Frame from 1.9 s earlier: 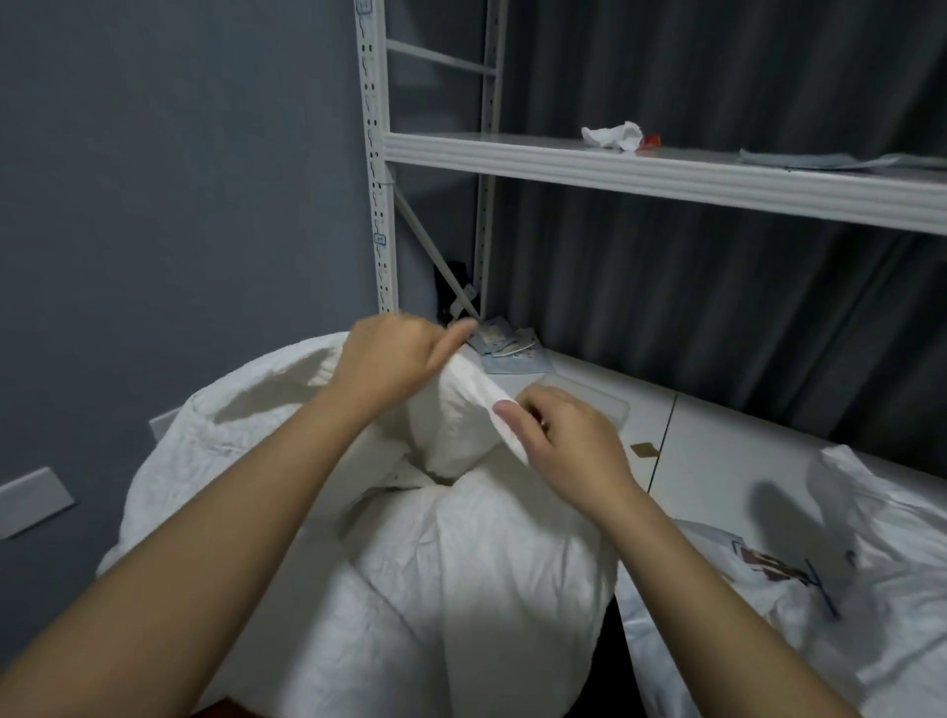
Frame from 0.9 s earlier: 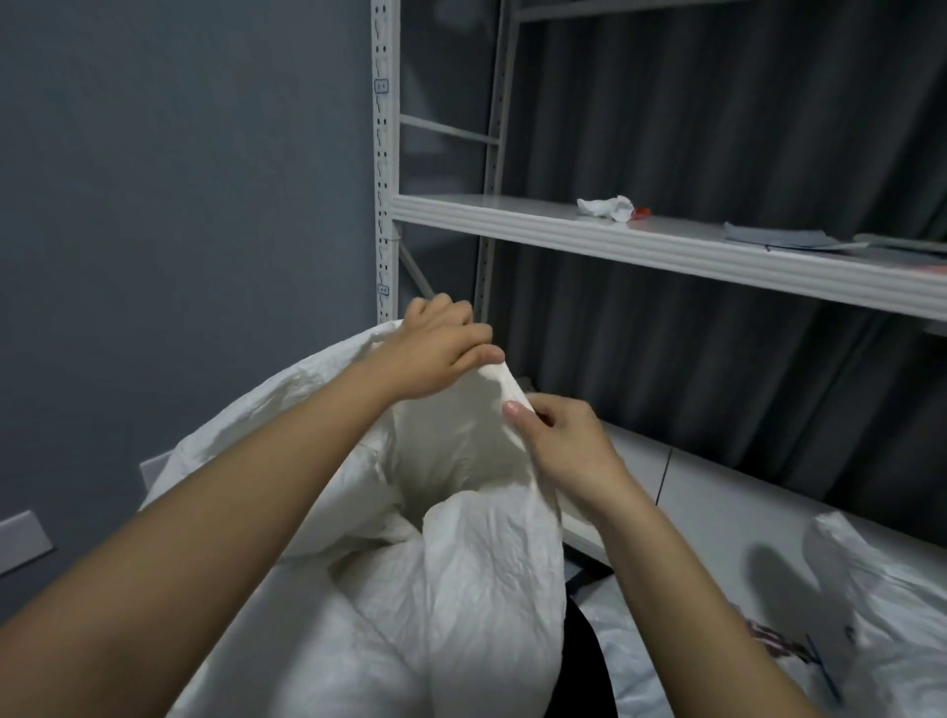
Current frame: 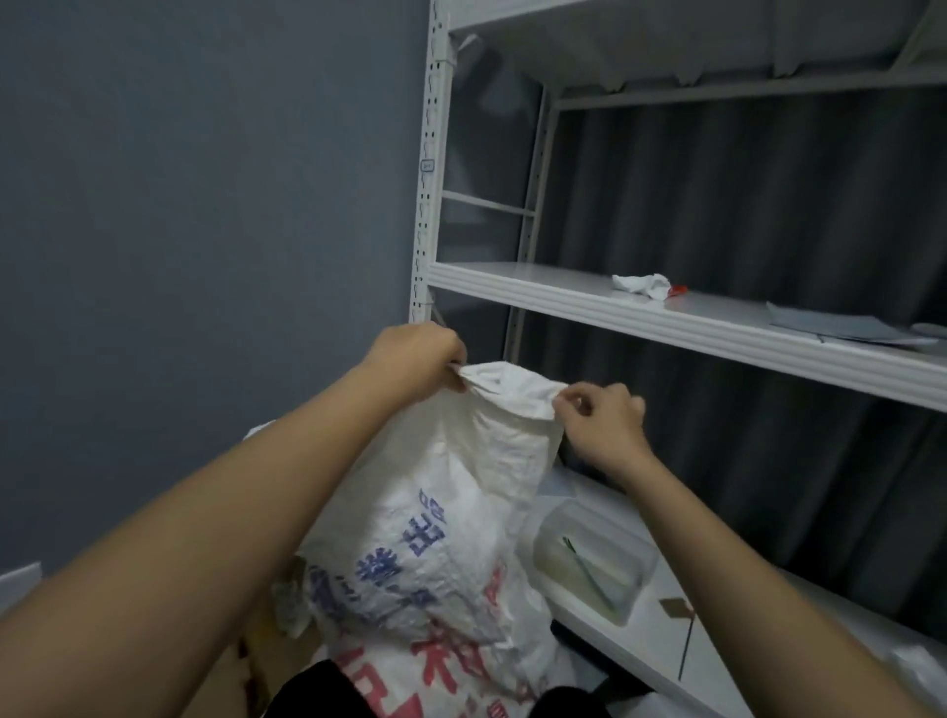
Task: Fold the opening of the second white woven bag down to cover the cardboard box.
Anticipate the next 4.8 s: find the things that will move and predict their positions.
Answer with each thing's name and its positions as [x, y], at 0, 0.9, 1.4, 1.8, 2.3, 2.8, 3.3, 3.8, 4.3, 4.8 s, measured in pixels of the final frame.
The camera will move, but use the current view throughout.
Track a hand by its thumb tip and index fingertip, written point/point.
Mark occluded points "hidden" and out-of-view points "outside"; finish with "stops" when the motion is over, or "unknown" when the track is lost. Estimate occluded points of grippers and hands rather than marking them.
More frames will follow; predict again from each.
white woven bag with red and blue print: [429, 548] [487, 478] [479, 484] [480, 497] [494, 496] [506, 513] [504, 506] [506, 601] [518, 659] [508, 664]
left hand: [463, 376]/[459, 370] [543, 357]/[507, 343] [536, 359]/[527, 344] [545, 389]/[517, 355] [546, 378]/[528, 374] [546, 388]/[526, 382] [556, 403]/[532, 362] [495, 426]/[481, 424] [467, 510]/[463, 525] [449, 519]/[408, 482]
right hand: [559, 394]/[555, 399] [617, 368]/[587, 314] [549, 359]/[543, 358] [580, 367]/[543, 332] [569, 391]/[558, 382] [587, 403]/[566, 364] [551, 381]/[542, 403] [485, 554]/[497, 460] [523, 512]/[525, 511] [492, 506]/[494, 502]

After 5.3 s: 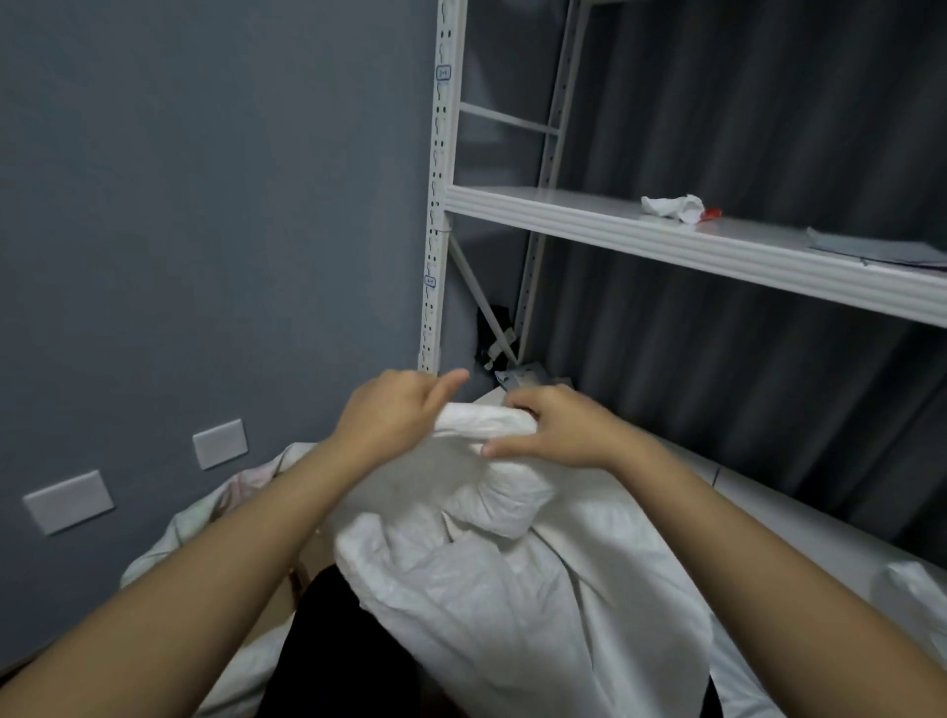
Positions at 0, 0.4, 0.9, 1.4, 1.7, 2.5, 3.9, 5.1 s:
white woven bag with red and blue print: [518, 563] [503, 572] [492, 597] [485, 595] [486, 612] [457, 630] [432, 564] [486, 437]
left hand: [468, 367]/[429, 419] [483, 376]/[435, 407] [501, 396]/[440, 439] [540, 400]/[494, 408] [537, 396]/[494, 416] [530, 397]/[478, 445] [565, 399]/[554, 407] [519, 283]/[510, 281]
right hand: [479, 452]/[513, 437] [479, 447]/[521, 450] [511, 470]/[543, 457] [532, 450]/[530, 480] [527, 445]/[545, 490] [560, 494]/[561, 503] [566, 492]/[559, 490] [586, 311]/[592, 306]

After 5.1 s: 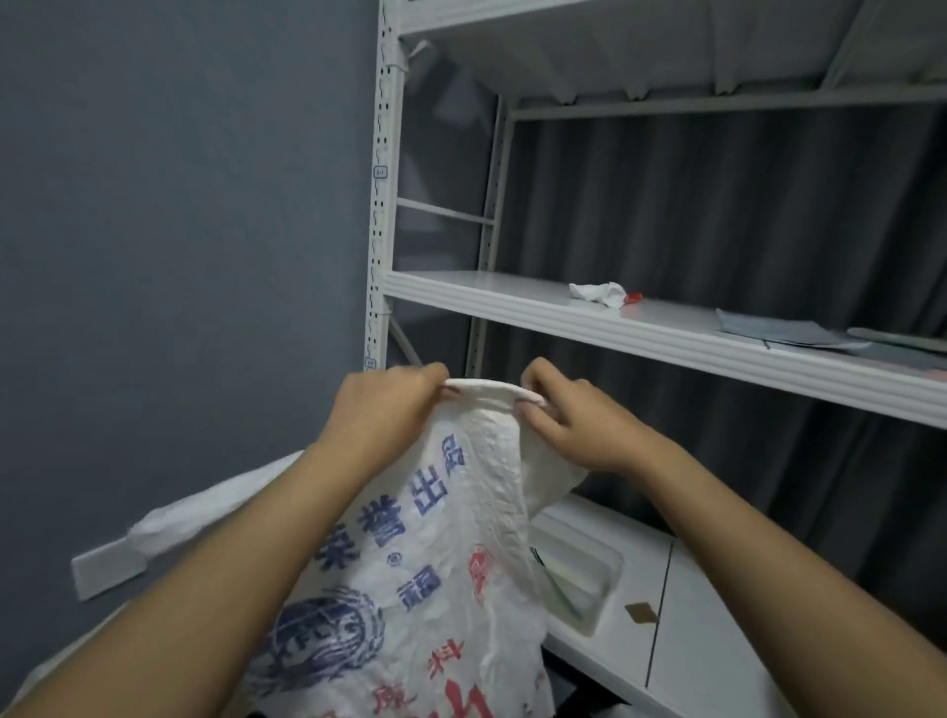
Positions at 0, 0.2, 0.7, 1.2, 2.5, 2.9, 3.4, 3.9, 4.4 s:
white woven bag with red and blue print: [414, 555] [421, 558] [435, 561] [443, 589] [448, 589] [450, 599] [446, 636] outside outside
left hand: [446, 381]/[437, 378] [484, 423]/[465, 405] [502, 448]/[481, 444] [496, 457]/[479, 446] [493, 439]/[488, 419] [477, 446]/[463, 429] [447, 463]/[421, 448] [430, 550]/[413, 572] [414, 522]/[384, 545]
right hand: [516, 407]/[521, 401] [546, 417]/[511, 405] [526, 459]/[501, 422] [523, 460]/[484, 416] [507, 455]/[497, 452] [521, 479]/[490, 436] [493, 530]/[493, 470] [474, 530]/[430, 484] [466, 565]/[473, 550]

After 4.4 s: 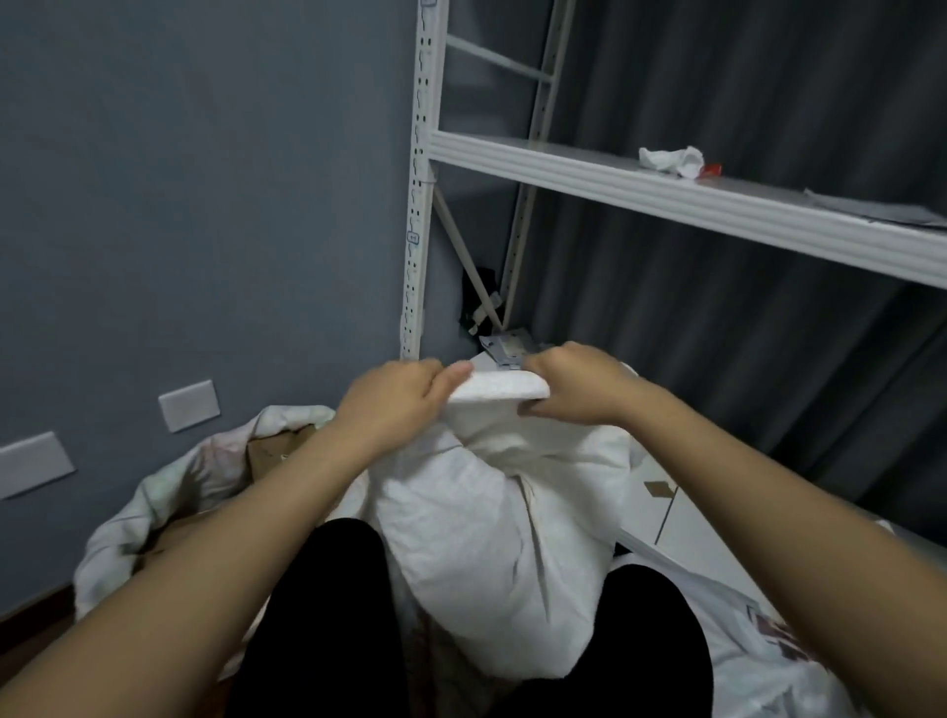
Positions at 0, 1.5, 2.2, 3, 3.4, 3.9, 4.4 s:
white woven bag with red and blue print: [488, 526] [441, 550] [469, 522] [438, 588] [430, 606] [420, 600] [411, 600]
left hand: [475, 365]/[442, 388] [517, 354]/[456, 384] [488, 300]/[435, 346] [506, 431]/[465, 442] [508, 456]/[447, 477] [518, 413]/[480, 440] [572, 492]/[527, 488]
right hand: [518, 411]/[526, 399] [511, 407]/[518, 397] [516, 360]/[516, 376] [492, 461]/[484, 478] [502, 495]/[498, 511] [552, 508]/[529, 512] [551, 523]/[526, 528]

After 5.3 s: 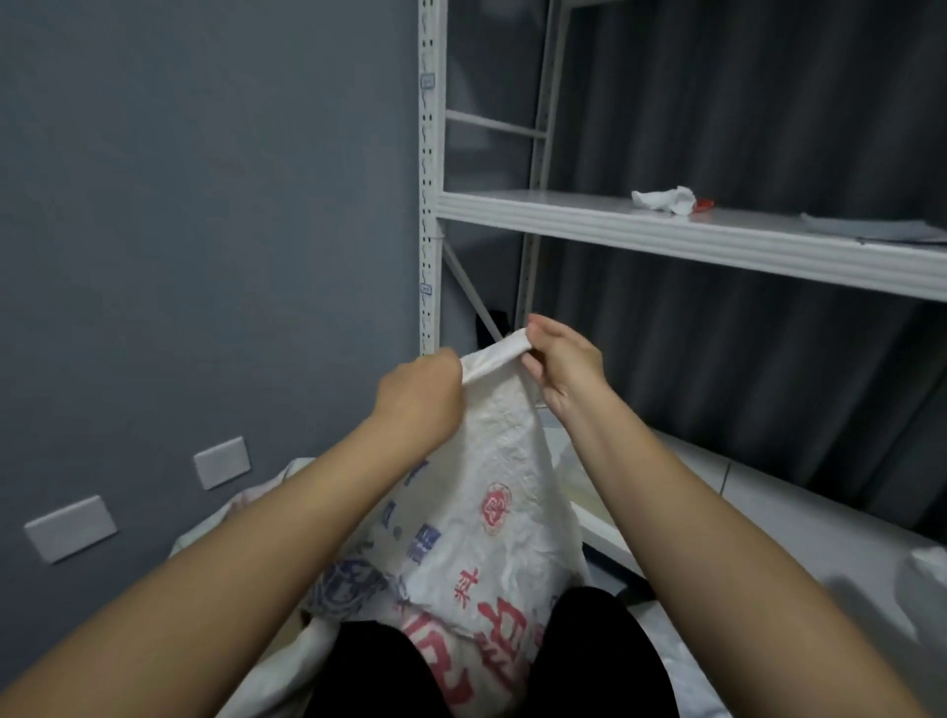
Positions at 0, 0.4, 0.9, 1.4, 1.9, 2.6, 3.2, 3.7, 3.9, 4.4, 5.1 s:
white woven bag with red and blue print: [459, 540] [483, 514] [496, 502] [500, 511] [504, 531] [522, 545] [525, 537] [533, 535] [537, 513] [537, 476] [535, 488]
left hand: [457, 381]/[444, 379] [508, 357]/[503, 361] [533, 375]/[530, 361] [552, 413]/[530, 395] [554, 419]/[535, 419] [552, 431]/[532, 431] [570, 434]/[552, 438] [546, 438]/[512, 420] [554, 376]/[536, 374] [530, 316]/[519, 312] [550, 364]/[516, 340]
right hand: [523, 328]/[521, 317] [539, 396]/[529, 362] [560, 377]/[530, 324] [570, 383]/[554, 379] [598, 417]/[562, 380] [576, 434]/[565, 402] [609, 447]/[576, 416] [616, 431]/[597, 427] [599, 412]/[593, 391] [623, 371]/[585, 333] [600, 376]/[560, 326]

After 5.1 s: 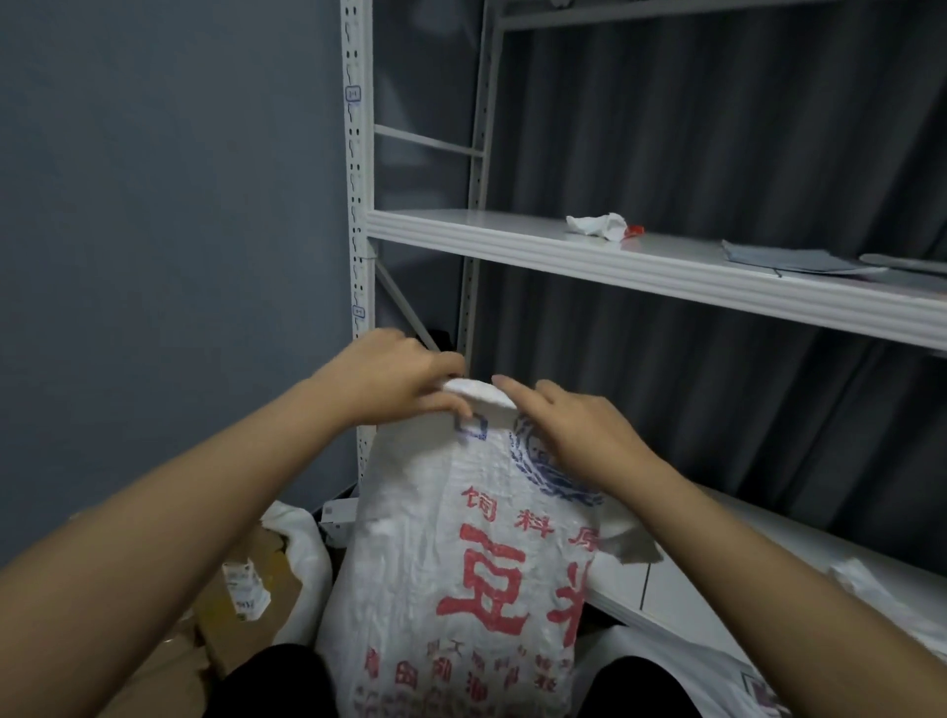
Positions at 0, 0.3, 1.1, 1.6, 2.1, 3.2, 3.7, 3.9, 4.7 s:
white woven bag with red and blue print: [466, 555] [459, 562] [442, 647] [415, 664] [372, 715] outside outside outside outside
left hand: [479, 415]/[444, 383] [449, 385]/[457, 385] [451, 519]/[448, 524] [430, 566]/[412, 554] [362, 586]/[347, 622] [355, 592]/[320, 593] [381, 604]/[363, 607] [361, 579]/[333, 592] [409, 598]/[380, 593]
right hand: [536, 420]/[491, 366] [492, 421]/[481, 404] [492, 511]/[454, 449] [447, 579]/[463, 546] [441, 608]/[455, 574] [402, 604]/[402, 608] [387, 618]/[380, 617] [396, 613]/[389, 611] [431, 628]/[442, 613]

